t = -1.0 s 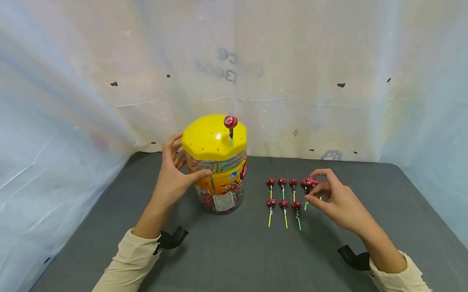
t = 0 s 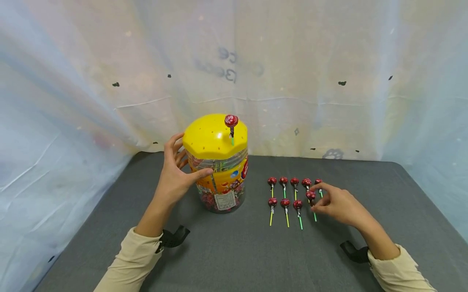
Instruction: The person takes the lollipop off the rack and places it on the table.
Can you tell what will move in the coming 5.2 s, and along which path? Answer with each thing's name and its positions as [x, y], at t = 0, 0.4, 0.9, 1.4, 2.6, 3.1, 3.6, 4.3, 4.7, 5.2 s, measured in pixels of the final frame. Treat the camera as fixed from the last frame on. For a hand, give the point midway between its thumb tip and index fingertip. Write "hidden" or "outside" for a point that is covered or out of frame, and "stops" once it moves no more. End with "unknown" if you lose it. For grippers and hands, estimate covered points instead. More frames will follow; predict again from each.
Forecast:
red lollipop with green stick: [312, 202] [313, 208] [311, 211] [311, 212] [311, 213] hidden hidden hidden hidden hidden
right hand: [308, 202] [309, 207] [306, 210] [308, 211] [288, 186] [244, 165] [242, 166] stops

